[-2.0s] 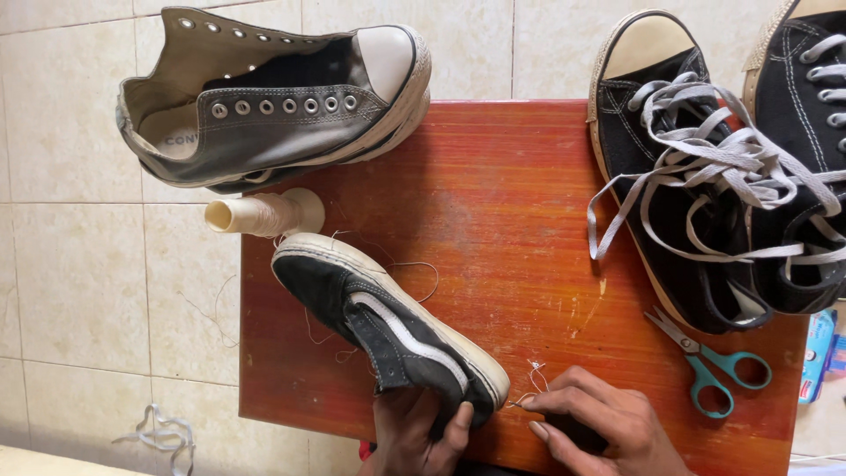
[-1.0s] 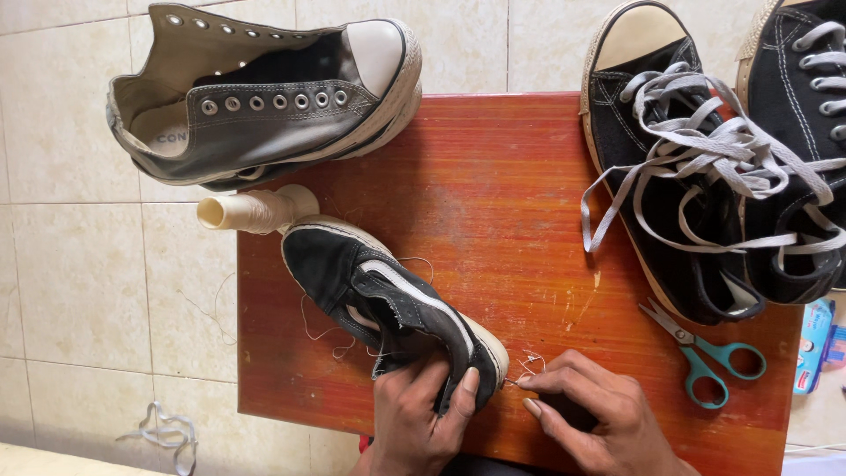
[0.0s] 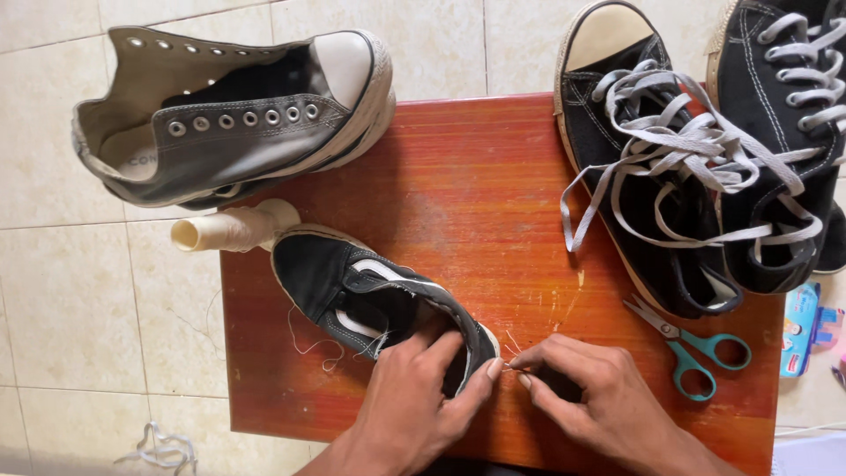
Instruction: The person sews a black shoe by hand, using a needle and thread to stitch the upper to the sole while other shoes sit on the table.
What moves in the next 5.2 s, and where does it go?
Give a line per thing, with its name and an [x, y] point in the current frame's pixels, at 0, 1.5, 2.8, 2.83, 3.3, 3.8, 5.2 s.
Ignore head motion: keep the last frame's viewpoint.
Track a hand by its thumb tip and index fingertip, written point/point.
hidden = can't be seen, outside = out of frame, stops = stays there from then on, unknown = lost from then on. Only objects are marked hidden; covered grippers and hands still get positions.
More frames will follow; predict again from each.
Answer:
black sneaker with white side stripe: [379, 308] [381, 308] [376, 300] [376, 300] [377, 301] [377, 302] [352, 308]
black-handled stitching awl: [550, 378] [544, 381] hidden hidden hidden hidden [516, 378]
white sewing thread: [512, 348] [512, 348] [512, 348] [512, 348] [512, 348] hidden [446, 366]
left hand: [495, 364]/[466, 364] [467, 368]/[457, 362] [451, 393]/[464, 384] [451, 393]/[464, 384] unknown

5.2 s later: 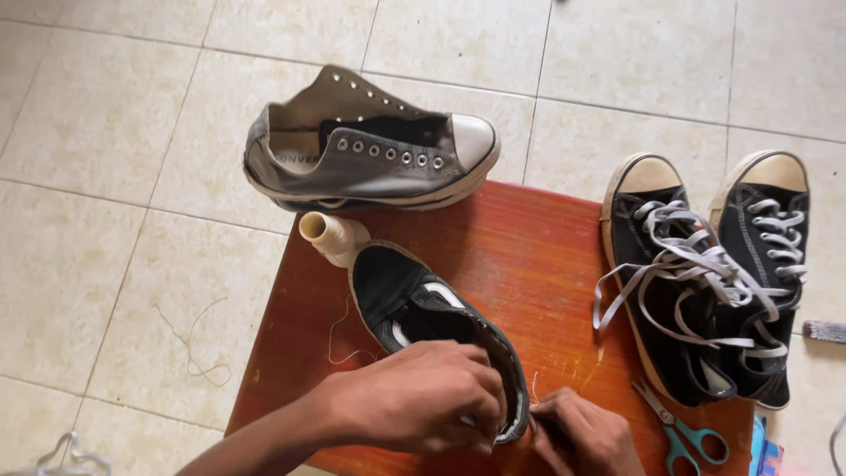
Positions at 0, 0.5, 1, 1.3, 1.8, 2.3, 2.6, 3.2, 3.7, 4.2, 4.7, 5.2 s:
black-handled stitching awl: [550, 428] [560, 420] [555, 422] [554, 425] [546, 419] [559, 430] [586, 434] [593, 456] [588, 425] [623, 435] [622, 448] [585, 437]
white sewing thread: [534, 386] hidden hidden hidden hidden [542, 405] [554, 403] [554, 416] [545, 412] [554, 423] [557, 425] [549, 411]
left hand: [488, 452]/[483, 439] [518, 422]/[516, 419] [506, 402]/[496, 397] [501, 405]/[495, 396] [509, 417]/[491, 394] [492, 405]/[482, 392] [492, 395]/[490, 387] [503, 391]/[480, 392] [503, 391]/[484, 391] [501, 403]/[477, 406] [499, 403]/[478, 402] [501, 395]/[479, 401]
right hand: [532, 421]/[531, 415] [543, 408]/[542, 408] [540, 405]/[542, 413] [538, 406]/[540, 418] [527, 416]/[531, 402] [534, 407]/[567, 422] [538, 410]/[584, 424] [548, 460]/[589, 458] [548, 416]/[553, 427] [586, 438]/[595, 460] [576, 450]/[583, 458] [562, 425]/[548, 406]

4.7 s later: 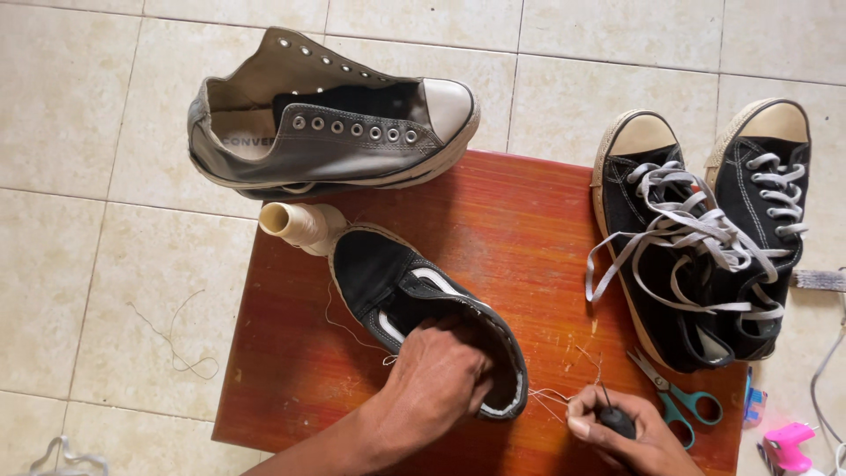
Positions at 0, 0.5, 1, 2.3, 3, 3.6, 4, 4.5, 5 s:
black sneaker with white side stripe: [423, 316] [427, 314] [425, 315] [420, 326] [427, 333] [415, 330] [413, 332] stops
black-handled stitching awl: [613, 416] [577, 411] [614, 375] [593, 402] [619, 389] [590, 397] [596, 390] [612, 371] [613, 375]
white sewing thread: [549, 397] [539, 386] [552, 385] [543, 378] [564, 375] [552, 369] [553, 370] [556, 366] [557, 365]
left hand: [489, 382]/[468, 383] [491, 374]/[468, 382] [492, 376]/[472, 383] [475, 365]/[460, 381] [357, 325]/[335, 305] [494, 366]/[491, 373] [481, 375]/[487, 373] [493, 387]/[468, 396] [499, 374]/[480, 385]
right hand: [568, 422]/[575, 429] [553, 399]/[539, 382] [579, 368]/[594, 399] [566, 391]/[586, 407] [580, 378]/[588, 387] [555, 385]/[555, 358] [551, 388]/[565, 396] [582, 361]/[589, 382] [584, 368]/[586, 388]

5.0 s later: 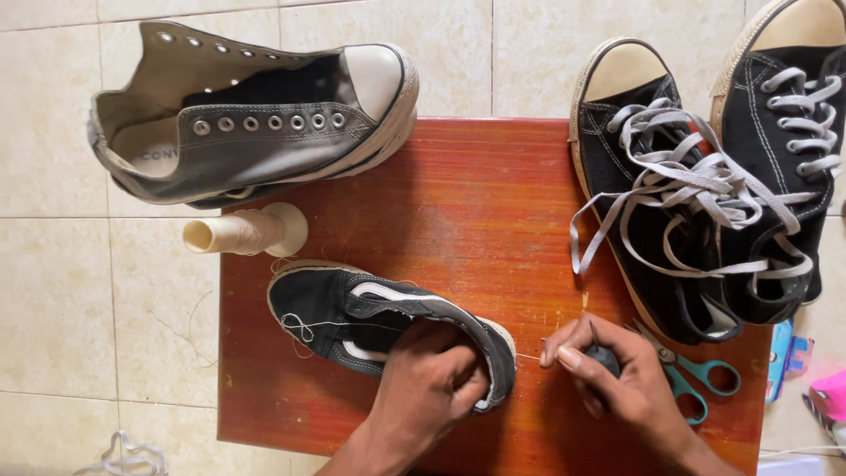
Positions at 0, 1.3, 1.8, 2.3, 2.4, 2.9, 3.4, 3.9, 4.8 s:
black sneaker with white side stripe: [391, 331] [379, 345] [379, 329] [381, 341] [381, 343] [381, 344] [381, 343] [385, 333] [381, 330]
black-handled stitching awl: [600, 357] [595, 371] [578, 365] [567, 400] [566, 402] [559, 403] [556, 403] [554, 380] [538, 378]
white sewing thread: [529, 356] [524, 355] [528, 333] [536, 326] stops
left hand: [479, 363]/[456, 377] [299, 292]/[287, 305] [527, 374]/[455, 381] [460, 386]/[449, 389] [459, 390]/[449, 392] [460, 393]/[444, 394] [462, 393]/[447, 395] [471, 381]/[461, 370] [483, 385]/[476, 370]
right hand: [566, 352]/[572, 371] [551, 357]/[556, 367] [560, 361]/[548, 318] [539, 403]/[522, 386] [535, 406]/[519, 389] [531, 405]/[519, 394] [530, 404]/[517, 392] [527, 381]/[524, 373] [513, 380]/[520, 380]

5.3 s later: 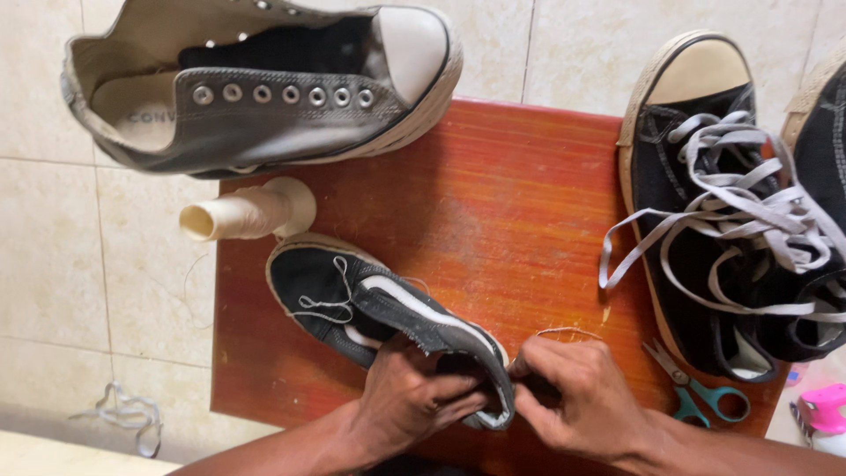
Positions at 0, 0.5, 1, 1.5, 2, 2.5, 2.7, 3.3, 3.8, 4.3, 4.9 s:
black sneaker with white side stripe: [389, 324] [379, 323] [381, 321] [413, 328] [389, 317] [345, 341] [318, 368] [363, 318] stops
black-handled stitching awl: [538, 387] [537, 373] [535, 400] [563, 393] [533, 391] [512, 374] [510, 379] [501, 383] [497, 387] [502, 375] [513, 377]
white sewing thread: [558, 331] [558, 331] [558, 331] [558, 331] [558, 331] [432, 413] [414, 459] [542, 327] [540, 327] [545, 329] [547, 325]
left hand: [491, 389]/[486, 378] [461, 378]/[461, 378] [457, 372]/[462, 364] [484, 367]/[492, 357] [451, 377]/[451, 378] [419, 432]/[410, 420] outside/[395, 474] [429, 359]/[421, 355] [434, 371]/[429, 363] [417, 375]/[422, 356] [423, 374]/[417, 364]
right hand: [517, 384]/[523, 383] [515, 386]/[515, 369] [513, 391]/[517, 385] [539, 381]/[541, 377] [515, 388]/[512, 383] [486, 389]/[488, 374] [479, 389]/[482, 374] [486, 384]/[488, 381] [482, 377]/[483, 379] [488, 372]/[487, 369] [488, 375]/[507, 374]

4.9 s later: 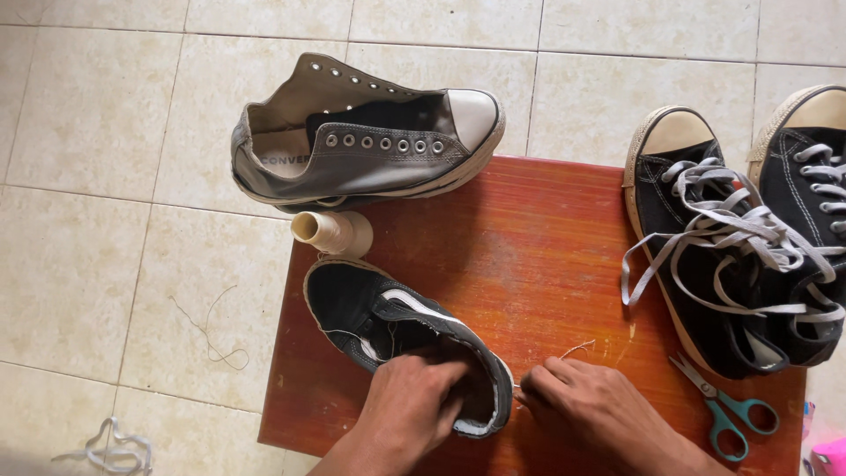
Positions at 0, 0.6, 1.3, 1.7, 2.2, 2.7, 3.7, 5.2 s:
black-handled stitching awl: [546, 398] [549, 400] [569, 398] [595, 391] [600, 400] [587, 398] [597, 387] [609, 367]
white sewing thread: [572, 350] [566, 354] [546, 374] [551, 378] [548, 375] [537, 388] [546, 380] [546, 384]
left hand: [458, 397]/[453, 388] [465, 397]/[474, 381] [471, 395]/[464, 381] [485, 387]/[465, 385] [483, 388]/[463, 397] [481, 385]/[468, 381] [481, 383]/[460, 390] [481, 387]/[453, 403]
right hand: [522, 397]/[539, 396] [521, 401]/[551, 401] [524, 400]/[574, 396] [572, 386]/[616, 391] [557, 392]/[560, 380] [538, 407]/[557, 418] [556, 388]/[559, 388] [572, 373]/[589, 384]

